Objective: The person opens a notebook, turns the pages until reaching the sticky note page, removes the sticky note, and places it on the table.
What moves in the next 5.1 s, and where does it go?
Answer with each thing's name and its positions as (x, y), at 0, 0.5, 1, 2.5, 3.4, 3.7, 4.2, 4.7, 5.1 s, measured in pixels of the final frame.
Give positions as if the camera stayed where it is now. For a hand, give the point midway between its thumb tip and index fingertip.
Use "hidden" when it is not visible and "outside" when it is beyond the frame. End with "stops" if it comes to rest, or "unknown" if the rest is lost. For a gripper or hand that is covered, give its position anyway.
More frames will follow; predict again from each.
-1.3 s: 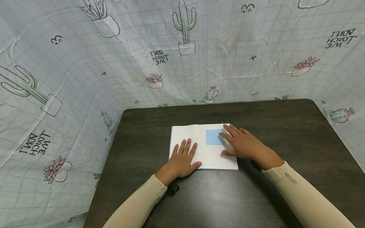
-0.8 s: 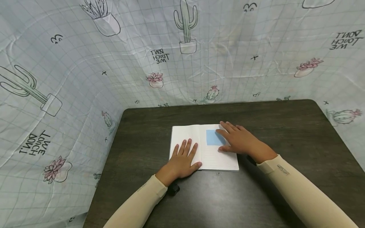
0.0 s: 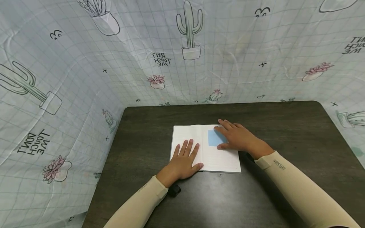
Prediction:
light blue sticky note: (216, 139) (216, 138) (215, 135) (214, 131) (217, 126) (224, 120) (244, 122) (256, 132) (257, 135)
right hand: (220, 138) (220, 136) (219, 133) (222, 128) (227, 124) (233, 120) (254, 123) (266, 133) (266, 136)

